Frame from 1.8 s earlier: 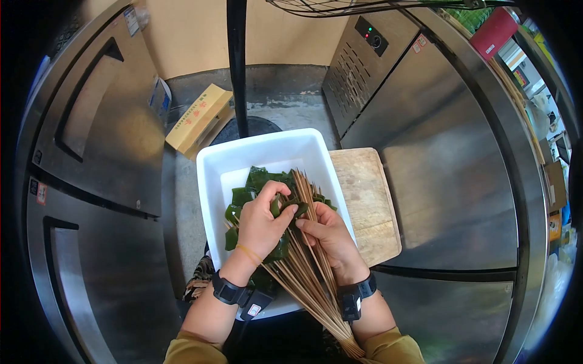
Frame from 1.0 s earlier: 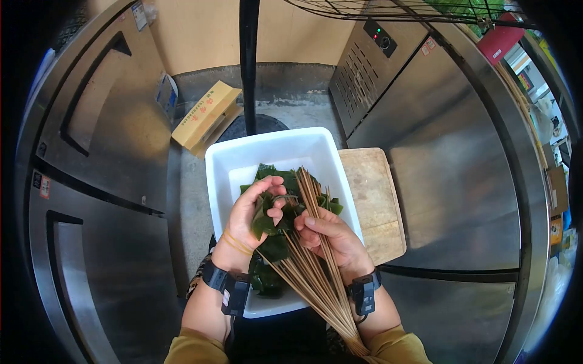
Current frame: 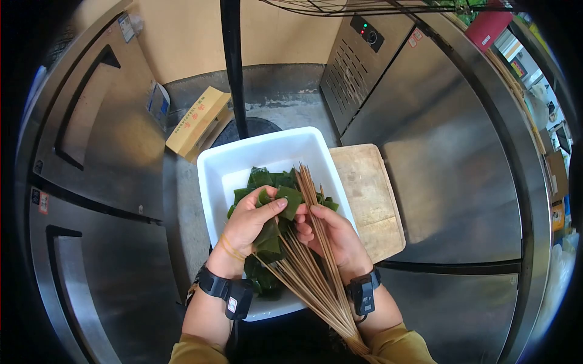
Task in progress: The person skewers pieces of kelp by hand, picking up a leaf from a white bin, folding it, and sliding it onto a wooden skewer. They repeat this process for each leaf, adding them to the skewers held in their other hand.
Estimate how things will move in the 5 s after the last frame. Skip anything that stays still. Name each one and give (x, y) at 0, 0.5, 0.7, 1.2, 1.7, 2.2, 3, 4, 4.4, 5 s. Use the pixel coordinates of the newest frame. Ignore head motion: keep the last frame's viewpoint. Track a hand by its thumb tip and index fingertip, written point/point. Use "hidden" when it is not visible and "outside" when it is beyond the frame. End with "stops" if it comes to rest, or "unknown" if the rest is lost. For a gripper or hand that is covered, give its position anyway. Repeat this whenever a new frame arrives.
handful of kelp pieces: (268, 238) (263, 219) (262, 218) (263, 217) (262, 218) (262, 218) (262, 221) (267, 226) (273, 244) (272, 243)
green kelp piece: (289, 202) (258, 175) (256, 173) (259, 172) (253, 172) (254, 170) (266, 178) (275, 188) (292, 208) (287, 213)
left hand: (282, 202)/(281, 197) (260, 178)/(257, 175) (260, 176)/(257, 174) (262, 177)/(259, 174) (261, 176)/(262, 168) (260, 174)/(263, 168) (260, 174)/(263, 171) (269, 184)/(269, 177) (288, 208)/(286, 201) (284, 202)/(279, 198)
right hand: (311, 207)/(301, 209) (297, 221)/(299, 220) (295, 223)/(299, 221) (292, 227)/(297, 223) (292, 226)/(296, 224) (291, 226)/(296, 224) (289, 229)/(293, 227) (291, 227)/(297, 225) (294, 222)/(299, 220) (304, 216)/(303, 220)

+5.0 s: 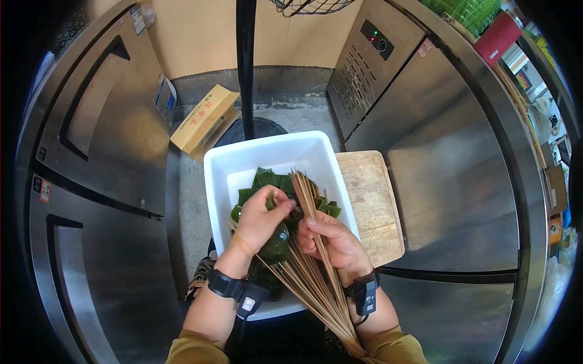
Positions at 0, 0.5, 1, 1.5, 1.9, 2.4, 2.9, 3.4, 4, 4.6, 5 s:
handful of kelp pieces: (276, 244) (256, 203) (271, 218) (280, 239) (283, 244) (279, 241) (268, 217) (269, 207) (272, 220) (269, 218) (271, 224)
green kelp piece: hidden hidden (285, 207) (292, 224) (294, 225) (297, 211) (272, 179) (267, 171) (275, 182) (276, 185) (282, 193)
left hand: (290, 204)/(285, 200) (249, 184)/(258, 178) (279, 193)/(278, 192) (295, 203)/(288, 207) (301, 211)/(290, 210) (292, 212)/(289, 212) (265, 178)/(266, 180) (263, 172)/(267, 171) (275, 184)/(282, 181) (268, 181)/(267, 183) (274, 187)/(275, 185)
right hand: (311, 219)/(309, 223) (303, 222)/(305, 226) (309, 218)/(309, 223) (307, 220)/(310, 219) (307, 218)/(310, 218) (313, 215)/(315, 216) (310, 220)/(305, 219) (301, 225)/(299, 224) stops

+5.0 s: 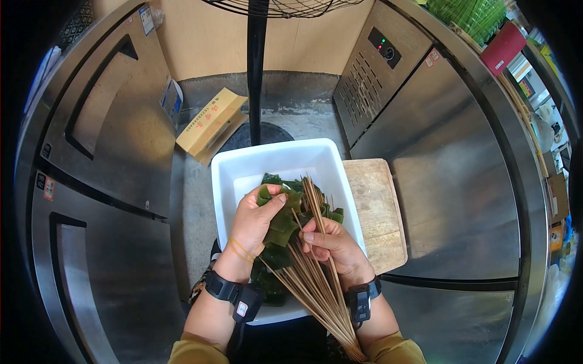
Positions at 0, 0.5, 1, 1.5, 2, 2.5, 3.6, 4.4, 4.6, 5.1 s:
bundle of wooden skewers: (320, 224) (323, 224) (336, 218) (319, 224) stops
handful of kelp pieces: (279, 230) (285, 246) (291, 250) (261, 218) (274, 218) (282, 224) (279, 217) (278, 219) (277, 222) (275, 225)
green kelp piece: (291, 200) (302, 211) (303, 218) hidden hidden hidden hidden hidden hidden hidden
green kelp piece: hidden hidden hidden hidden (287, 202) (277, 191) (280, 181) (280, 186) (283, 198) (290, 202)
left hand: (283, 194)/(284, 192) (295, 208)/(301, 200) (302, 218)/(293, 209) (264, 189)/(269, 191) (283, 196)/(285, 186) (280, 191)/(284, 186) (279, 182)/(288, 181) (280, 185)/(281, 175) (283, 191)/(282, 182) (286, 194)/(288, 186)
right hand: (308, 234)/(307, 231) (311, 231)/(311, 230) (330, 224)/(327, 224) (319, 227)/(314, 229) (318, 228)/(315, 229) (317, 229)/(317, 228) (309, 232)/(310, 230) stops

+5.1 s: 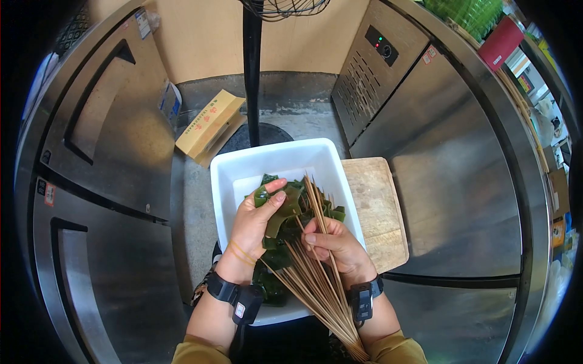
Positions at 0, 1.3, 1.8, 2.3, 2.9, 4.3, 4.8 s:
handful of kelp pieces: (274, 226) (294, 239) (284, 210) (269, 203) (251, 191) (250, 186) (247, 187)
green kelp piece: (289, 203) (305, 217) hidden hidden hidden hidden hidden
green kelp piece: hidden hidden (302, 231) (293, 201) (277, 181) (272, 171) (276, 181)
left hand: (284, 194)/(286, 186) (301, 209)/(295, 211) (305, 204)/(302, 206) (288, 196)/(287, 196) (270, 183)/(266, 180) (270, 177)/(270, 177) (266, 177)/(264, 177)
right hand: (308, 237)/(310, 234) (324, 226)/(323, 226) (314, 229)/(317, 227) (327, 213)/(312, 211) (314, 224)/(316, 226) (306, 233)/(303, 231) (305, 237)/(303, 232)

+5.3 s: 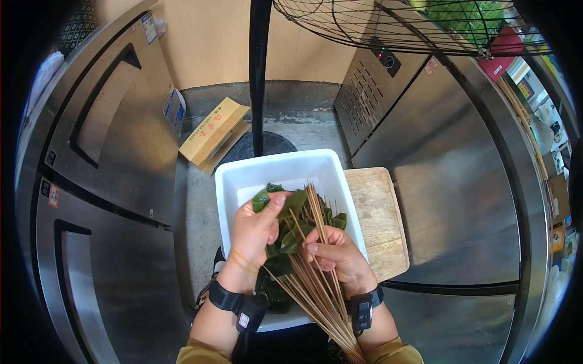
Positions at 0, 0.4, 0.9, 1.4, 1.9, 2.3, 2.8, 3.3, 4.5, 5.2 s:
bundle of wooden skewers: (322, 230) (322, 229) (322, 229) (335, 229) (326, 231) (324, 232) (320, 234) (321, 233) (320, 234) (331, 230)
handful of kelp pieces: (261, 201) (257, 201) (265, 207) (292, 227) (282, 221) hidden hidden hidden hidden hidden
green kelp piece: (292, 202) (293, 203) (295, 206) (314, 226) hidden hidden hidden hidden hidden hidden
green kelp piece: hidden hidden hidden hidden hidden (274, 200) (268, 186) (269, 184) (279, 196) (310, 223)
left hand: (283, 197)/(288, 198) (279, 194)/(279, 190) (287, 201)/(287, 191) (309, 225)/(304, 214) (284, 203)/(290, 209) (272, 198)/(278, 196) (269, 185)/(272, 187) (267, 182)/(272, 183) (273, 188)/(273, 185) (307, 219)/(305, 218)
right hand: (311, 245)/(310, 242) (313, 245)/(309, 242) (313, 245)/(310, 241) (321, 236)/(324, 235) (325, 231)/(314, 233) (317, 238)/(311, 238) (308, 244)/(307, 244) (308, 243)/(307, 243) (304, 248)/(305, 245) (320, 236)/(319, 232)

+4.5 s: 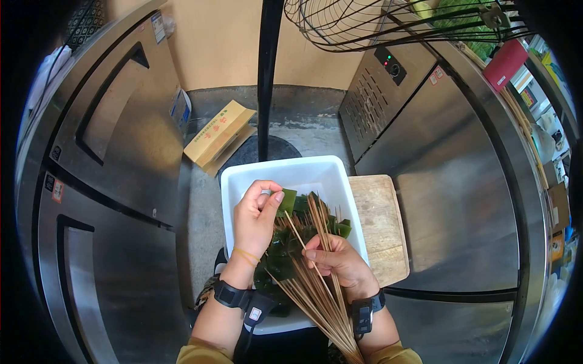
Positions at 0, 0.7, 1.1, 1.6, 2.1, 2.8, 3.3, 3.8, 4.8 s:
bundle of wooden skewers: (324, 239) (336, 236) (328, 238) stops
green kelp piece: (285, 201) (315, 228) hidden hidden hidden hidden hidden hidden hidden
green kelp piece: hidden hidden hidden (274, 211) (269, 201) (275, 197) (276, 200) (283, 201) (292, 191)
left hand: (280, 193)/(280, 190) (312, 224)/(310, 224) (306, 222)/(300, 220) (266, 209)/(268, 197) (273, 200)/(273, 200) (277, 196)/(281, 190) (273, 202)/(272, 200) (277, 196)/(279, 194) (289, 197)/(293, 194)
right hand: (309, 252)/(309, 250) (324, 241)/(323, 238) (329, 236)/(318, 240) (323, 238)/(314, 242) (318, 242)/(317, 245) stops

